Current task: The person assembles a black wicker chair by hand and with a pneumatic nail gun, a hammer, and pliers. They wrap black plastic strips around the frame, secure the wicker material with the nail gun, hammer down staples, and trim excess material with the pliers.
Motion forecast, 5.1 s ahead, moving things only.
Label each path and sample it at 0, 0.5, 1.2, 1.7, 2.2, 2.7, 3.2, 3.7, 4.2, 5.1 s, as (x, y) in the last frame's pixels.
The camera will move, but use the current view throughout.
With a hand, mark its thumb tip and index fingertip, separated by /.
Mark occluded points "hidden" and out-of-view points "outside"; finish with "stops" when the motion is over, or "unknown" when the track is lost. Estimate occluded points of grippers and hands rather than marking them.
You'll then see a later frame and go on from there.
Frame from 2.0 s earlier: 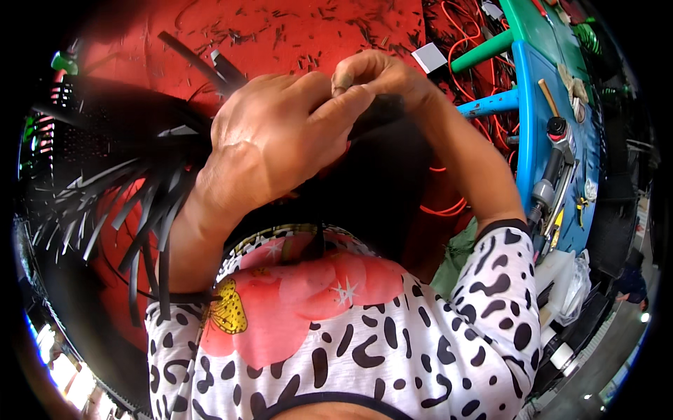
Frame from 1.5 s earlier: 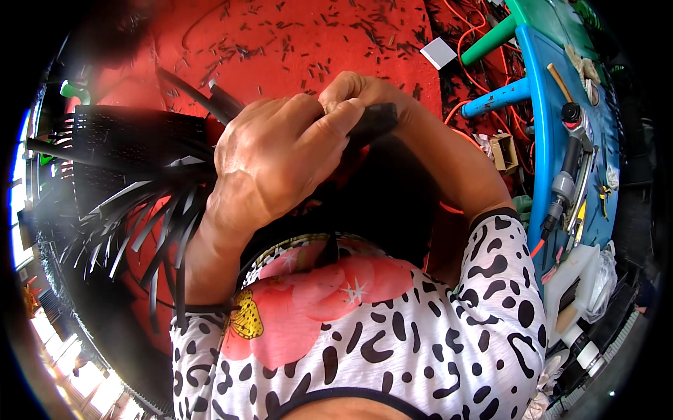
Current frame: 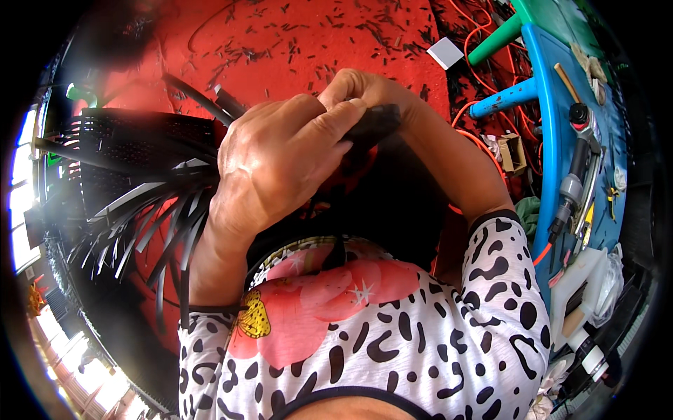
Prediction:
black wicker chair: (191, 166) (194, 165) (187, 167) (190, 171) (201, 170) (214, 161) (218, 154) (219, 157) (219, 161) (211, 173)
left hand: (331, 144)/(351, 101) (331, 143)/(357, 101) (337, 143)/(359, 97) (348, 139)/(366, 90) (356, 113)/(367, 77) (366, 107)/(369, 73) (368, 99)/(360, 73) (374, 99)/(352, 80) (373, 106)/(350, 76) (352, 118)/(350, 85)
right hand: (351, 121)/(330, 124) (346, 122)/(334, 125) (361, 112)/(340, 114) (366, 92)/(351, 105) (378, 110)/(382, 91) (404, 77)/(416, 74) (375, 92)/(384, 80) (377, 96)/(378, 68) (383, 85)/(378, 74) (376, 80)/(361, 78)

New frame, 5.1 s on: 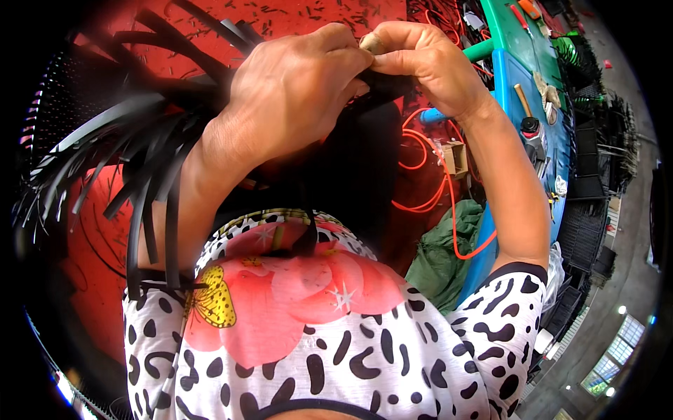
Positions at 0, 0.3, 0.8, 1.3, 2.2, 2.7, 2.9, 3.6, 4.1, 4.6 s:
black wicker chair: (189, 115) (191, 113) (183, 114) (175, 116) (180, 98) (179, 107) (171, 117) (219, 102) (241, 105) (241, 98)
grey pneumatic nail gun: (532, 142) (532, 142) (532, 142) (532, 142) (532, 142) (527, 172) (527, 165) (545, 156) (499, 171) (493, 169)
left hand: (350, 85)/(360, 56) (351, 81)/(358, 53) (346, 76)/(354, 56) (350, 89)/(357, 67) (332, 83)/(341, 60) (337, 97)/(350, 68) (337, 95)/(353, 65) (369, 79)/(368, 65) (364, 79)/(362, 71) (379, 89)/(370, 86)
right hand: (377, 59)/(363, 55) (381, 55)/(363, 48) (383, 79)/(377, 39) (361, 80)/(392, 28) (385, 88)/(409, 37) (517, 156)/(532, 165) (516, 155)/(521, 160) (523, 215)/(520, 186) (478, 223)/(476, 209) (479, 205)/(473, 197)

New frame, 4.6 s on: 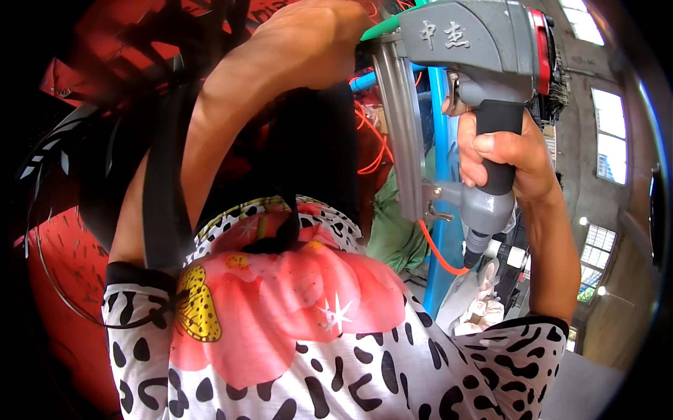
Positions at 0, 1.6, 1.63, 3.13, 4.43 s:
black wicker chair: (173, 79) (211, 104) (211, 106) (120, 88) (132, 109)
yellow-handled cutting pliers: hidden (479, 145) (477, 143) (476, 68) (492, 163)
left hand: (337, 43)/(325, 41) (264, 50)/outside (263, 47)/outside (321, 16)/outside (327, 23)/(325, 4)
right hand: (483, 138)/(466, 134) (470, 135)/(484, 149) (468, 136)/(482, 150) (462, 69)/(469, 63) (355, 16)/(357, 6)

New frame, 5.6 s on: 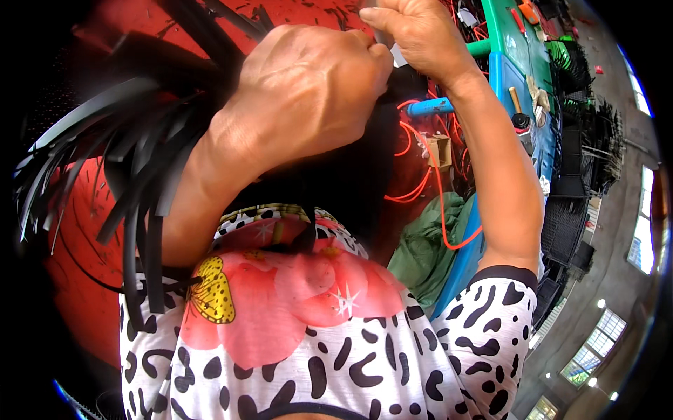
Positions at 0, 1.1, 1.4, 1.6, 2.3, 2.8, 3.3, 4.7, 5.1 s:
black wicker chair: (195, 110) (172, 96) (166, 91) (167, 86) (176, 75) (171, 78) (165, 89) (153, 99) (169, 105)
left hand: (367, 83)/(353, 67) (340, 65)/(376, 50) (336, 68)/(377, 56) (338, 66)/(384, 56) (333, 78)/(379, 62) (338, 75)/(379, 60) (338, 68)/(376, 56) (322, 87)/(394, 7) (359, 105)/(367, 45)
right hand: (367, 6)/(385, 26) (357, 56)/(347, 39) (360, 36)/(349, 31) (350, 44)/(344, 37) (369, 66)/(330, 44) (375, 66)/(328, 51) (386, 62)/(351, 45) (395, 90)/(408, 81) (423, 65)/(431, 70)

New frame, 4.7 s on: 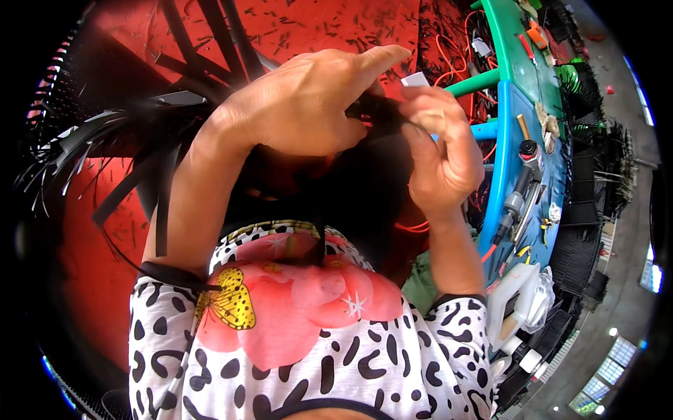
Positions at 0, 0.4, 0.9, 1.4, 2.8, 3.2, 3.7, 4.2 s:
black wicker chair: (195, 115) (206, 122) (219, 122) (218, 120) (224, 92) (214, 104) (217, 109) (218, 112)
grey pneumatic nail gun: (523, 181) (523, 181) (523, 181) (523, 181) (521, 185) (542, 180) (514, 141) (504, 128)
left hand: (337, 118)/(398, 45) (368, 134)/(376, 81) (354, 101)/(377, 86) (364, 108)/(372, 86) (361, 59)/(359, 44) (362, 63)/(367, 43) (368, 60)/(380, 48) (368, 60)/(386, 48)
right hand: (398, 121)/(408, 113) (420, 99)/(427, 103) (378, 55)/(377, 57) (364, 74)/(364, 80) (509, 172)/(520, 183) (536, 175)/(536, 179) (499, 210)/(492, 154) (490, 187)/(483, 166)

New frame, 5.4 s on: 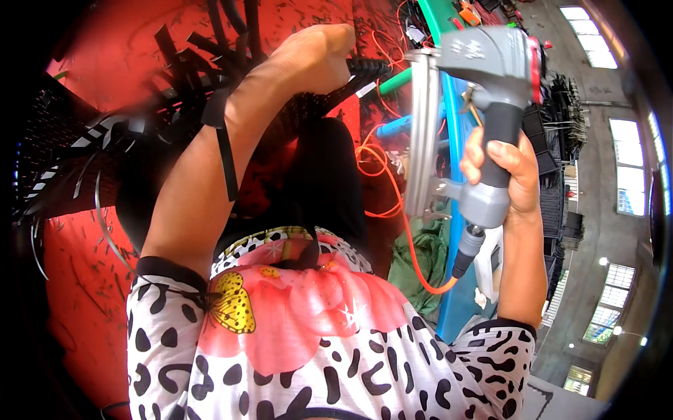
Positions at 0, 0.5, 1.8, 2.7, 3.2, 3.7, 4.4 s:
black wicker chair: (195, 121) (224, 118) (187, 93) (190, 99) (201, 92) (199, 100) (191, 101)
grey pneumatic nail gun: (486, 121) (478, 155) (510, 143) stops
yellow-handled cutting pliers: hidden (500, 210) (481, 91) (432, 64) (416, 61) (494, 155) (509, 213)
left hand: (336, 68)/(341, 34) (303, 60)/(318, 22) (324, 58)/(344, 21) (336, 51)/(357, 22) (327, 57)/(359, 29) (362, 25)/outside (364, 36)/outside
right hand: (496, 139)/(480, 128) (464, 148)/(485, 147) (450, 114)/(470, 86) (392, 82)/(415, 46) (391, 80)/(404, 48) (484, 147)/(494, 150) (337, 43)/(339, 39)

